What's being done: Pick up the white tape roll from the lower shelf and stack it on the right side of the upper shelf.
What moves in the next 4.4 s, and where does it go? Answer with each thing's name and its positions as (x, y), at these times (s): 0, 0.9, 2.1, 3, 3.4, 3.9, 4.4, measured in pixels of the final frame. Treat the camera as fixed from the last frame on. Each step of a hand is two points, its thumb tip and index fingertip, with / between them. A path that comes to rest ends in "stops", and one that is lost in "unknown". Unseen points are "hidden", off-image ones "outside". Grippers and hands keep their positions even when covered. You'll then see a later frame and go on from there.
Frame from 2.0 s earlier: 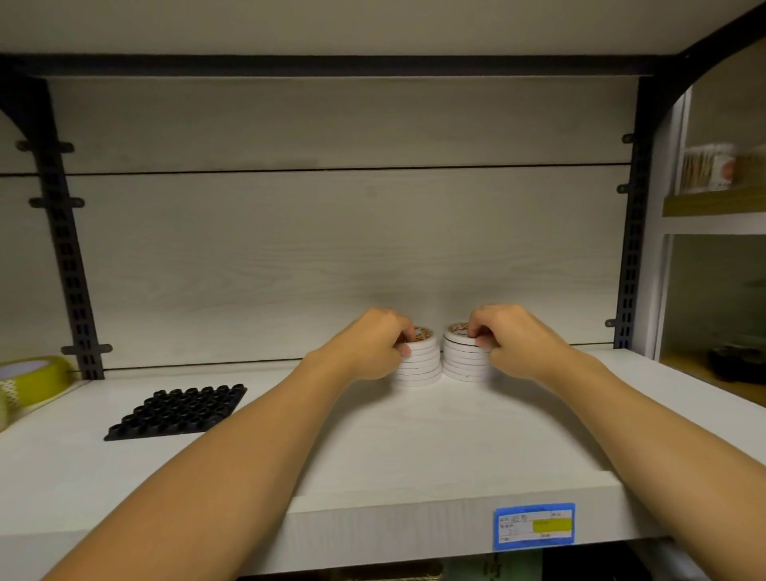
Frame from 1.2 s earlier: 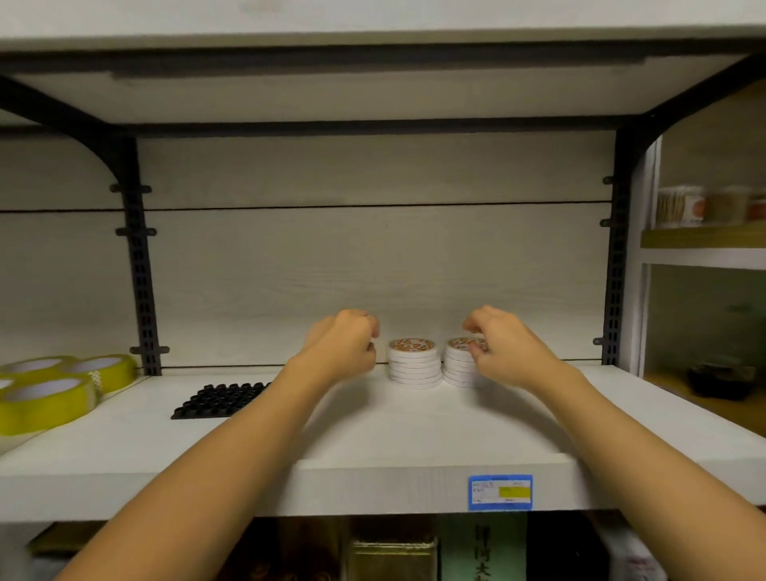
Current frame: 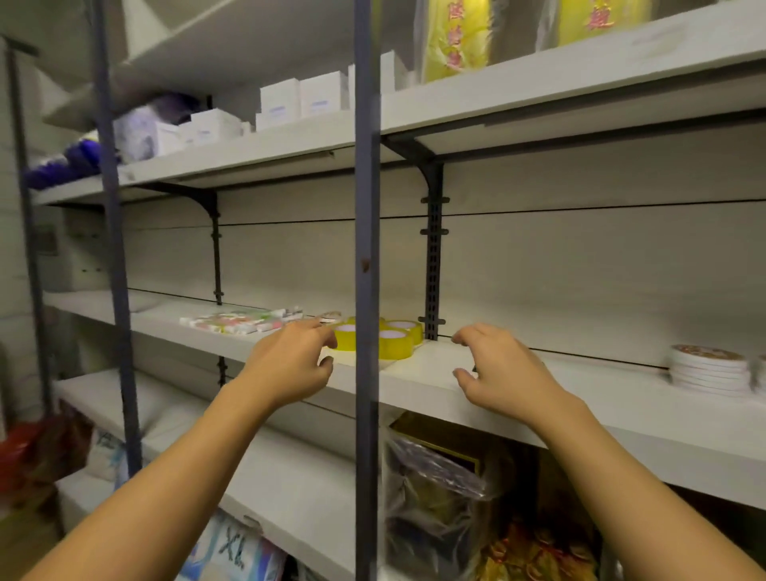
thin white tape roll: hidden (268, 321) (296, 316) (260, 297) (271, 313) (274, 326) (295, 348)
thin white tape roll: hidden (289, 315) (308, 313) (286, 297) (277, 304) (278, 320) (335, 378)
left hand: (332, 354)/(336, 340) (246, 341)/(255, 332) (288, 318)/(286, 321) (252, 304)/(254, 306) (260, 317)/(266, 317) (262, 333)/(266, 334) (283, 356)/(288, 355)
right hand: (450, 366)/(448, 330) (299, 336)/(304, 319) (313, 319)/(317, 319) (293, 311)/(291, 303) (283, 328)/(284, 312) (284, 346)/(288, 326) (346, 423)/(341, 398)

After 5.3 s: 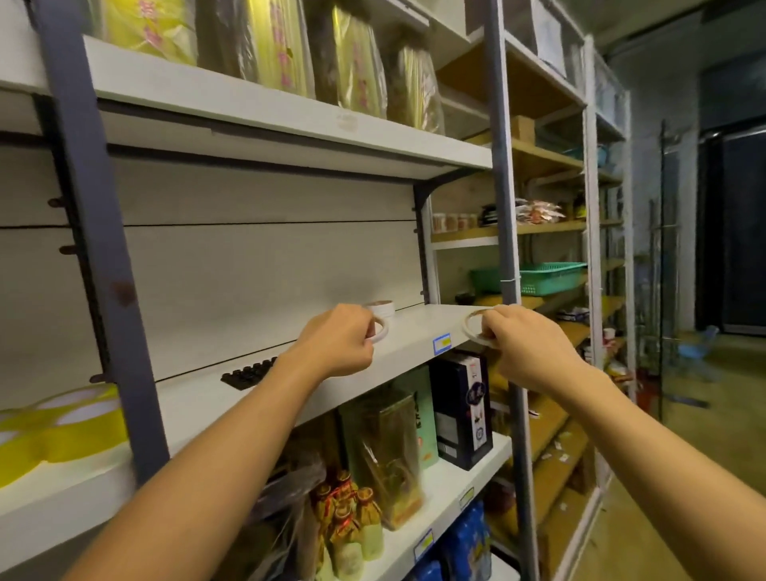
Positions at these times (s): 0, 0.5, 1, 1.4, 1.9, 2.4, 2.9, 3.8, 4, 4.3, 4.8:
thin white tape roll: (372, 327) (358, 311) (360, 301) (361, 300) (354, 308) stops
thin white tape roll: (481, 327) (433, 313) (415, 295) (403, 287) (386, 290) (379, 300) stops
left hand: (363, 341)/(365, 343) (346, 319)/(347, 321) (351, 308)/(350, 309) (354, 308)/(356, 308) (348, 313)/(353, 314) (347, 311)/(354, 311) (351, 302)/(354, 299) (209, 384)/(200, 378) (76, 443)/(54, 427) outside outside
right hand: (495, 350)/(487, 340) (446, 332)/(438, 322) (428, 308)/(420, 302) (419, 295)/(411, 293) (398, 293)/(388, 291) (391, 301)/(382, 301) (393, 294)/(382, 287) (297, 358)/(278, 340) (241, 386)/(220, 362) (128, 431)/(99, 400) outside

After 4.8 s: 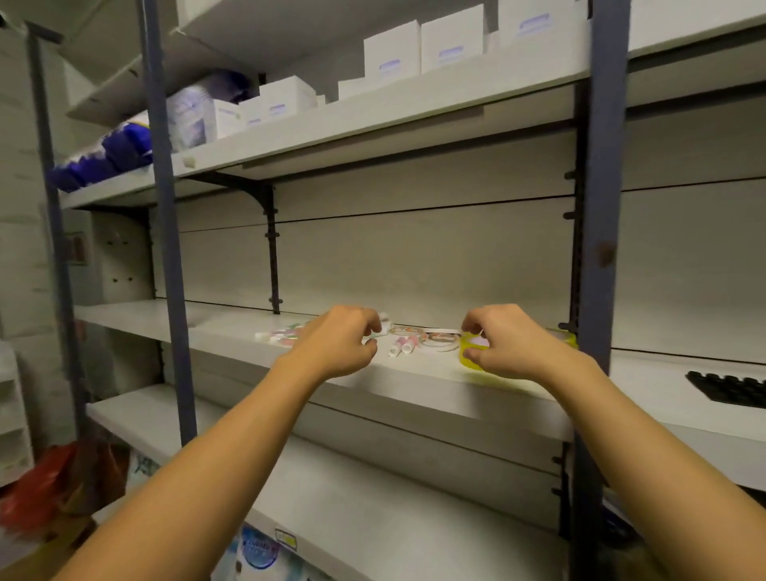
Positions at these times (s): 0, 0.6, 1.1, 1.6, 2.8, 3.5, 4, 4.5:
thin white tape roll: (407, 329) (407, 329) (407, 329) (408, 335) (400, 298) (470, 343) (640, 403) outside
thin white tape roll: (440, 339) (440, 339) (440, 339) (439, 340) (448, 318) (605, 370) outside outside
left hand: (374, 337)/(380, 325) (355, 326)/(363, 321) (391, 323)/(398, 323) (400, 336)/(403, 337) (384, 306)/(385, 303) (454, 350)/(452, 346) (603, 430)/(622, 418) outside
right hand: (464, 347)/(465, 330) (427, 319)/(427, 308) (439, 313)/(434, 304) (433, 342)/(432, 337) (445, 328)/(432, 326) (597, 397)/(576, 380) outside unknown

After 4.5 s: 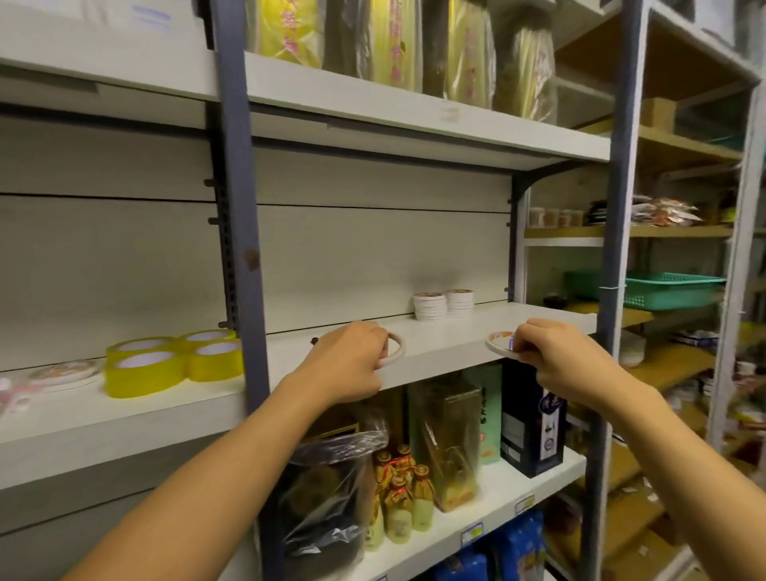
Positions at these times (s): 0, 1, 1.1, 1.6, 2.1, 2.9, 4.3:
thin white tape roll: (384, 349) (452, 290) (455, 288) (455, 278) (446, 289) (450, 287) (492, 285)
thin white tape roll: (506, 344) (509, 297) (506, 292) (469, 277) (459, 287) (459, 288) (516, 283)
left hand: (374, 367)/(384, 356) (433, 302)/(441, 299) (435, 299)/(442, 297) (436, 290)/(439, 285) (425, 298)/(430, 296) (430, 298)/(434, 296) (402, 325)/(390, 315)
right hand: (525, 361)/(515, 356) (524, 306)/(515, 301) (520, 300)/(510, 297) (481, 282)/(476, 283) (472, 291)/(464, 290) (466, 292)/(463, 292) (464, 311)/(449, 296)

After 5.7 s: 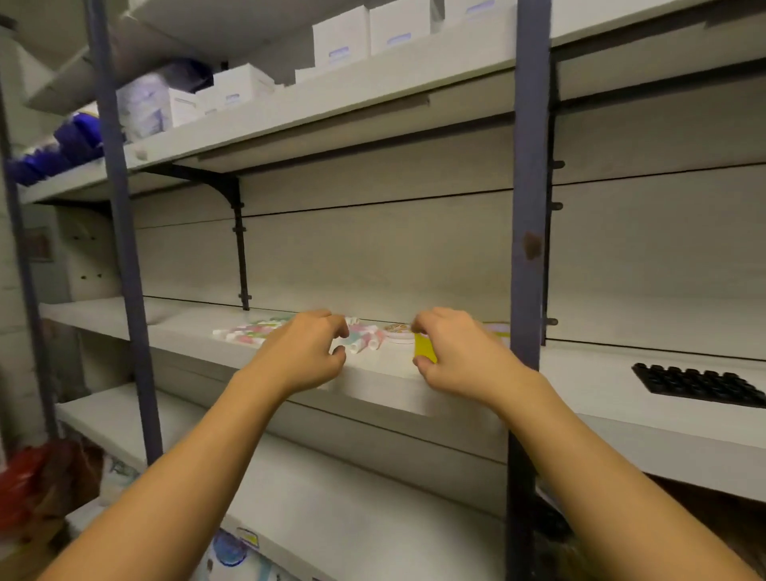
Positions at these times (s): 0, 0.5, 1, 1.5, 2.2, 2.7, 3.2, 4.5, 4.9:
thin white tape roll: (400, 329) (400, 329) (400, 329) (400, 333) (370, 270) (365, 271) (337, 271) (558, 322) outside
thin white tape roll: hidden (401, 337) (401, 337) (398, 335) (393, 332) (382, 307) (389, 292) hidden hidden
left hand: (342, 343)/(346, 329) (343, 318)/(352, 313) (381, 316)/(388, 318) (399, 332)/(401, 335) (368, 284)/(369, 282) (363, 283)/(365, 282) (334, 281)/(330, 283) (552, 353)/(555, 346) (759, 391)/(762, 387)
right hand: (417, 353)/(414, 327) (404, 313)/(402, 298) (402, 299)/(399, 288) (414, 291)/(411, 283) (400, 335)/(396, 341) (396, 317)/(389, 316) (391, 312)/(390, 304) unknown

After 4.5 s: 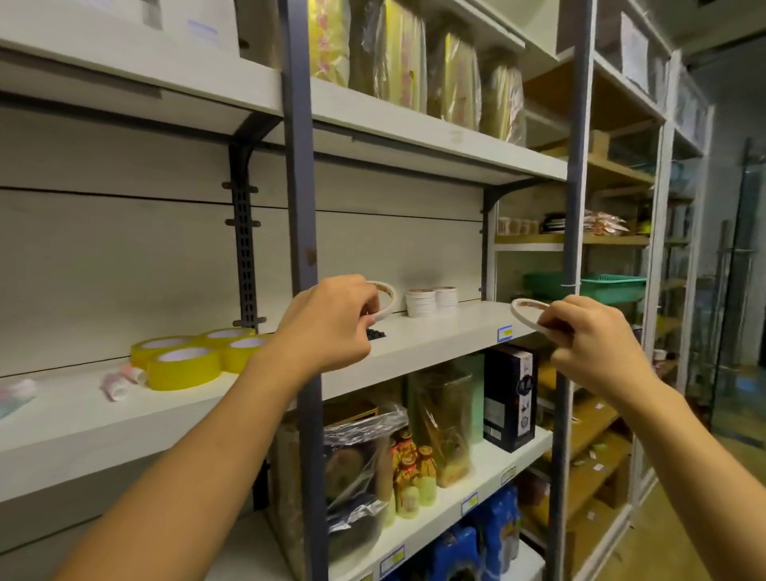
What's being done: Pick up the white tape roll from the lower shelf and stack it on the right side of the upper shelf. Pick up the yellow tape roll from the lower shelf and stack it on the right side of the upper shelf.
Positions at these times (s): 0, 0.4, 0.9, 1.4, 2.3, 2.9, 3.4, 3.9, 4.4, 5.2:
thin white tape roll: (377, 300) (434, 300) (441, 286) (435, 280) (449, 283) (441, 283) (441, 285) (444, 284) (448, 283) (469, 282)
thin white tape roll: (534, 315) (575, 324) (536, 296) (494, 279) (457, 272) (454, 281) (451, 282) (450, 285) (452, 285) (485, 280)
left hand: (375, 318)/(377, 313) (429, 315)/(431, 313) (432, 294)/(435, 296) (425, 288)/(428, 289) (437, 290)/(436, 292) (425, 289)/(429, 291) (426, 289)/(428, 290) (430, 289)/(430, 289) (430, 291)/(429, 290) (415, 303)/(409, 295)
right hand: (555, 344)/(543, 329) (591, 349)/(581, 334) (551, 315)/(541, 305) (505, 293)/(498, 284) (465, 282)/(458, 280) (461, 287)/(454, 286) (456, 290)/(448, 289) (454, 290)/(446, 289) (453, 289)/(446, 289) (451, 301)/(440, 288)

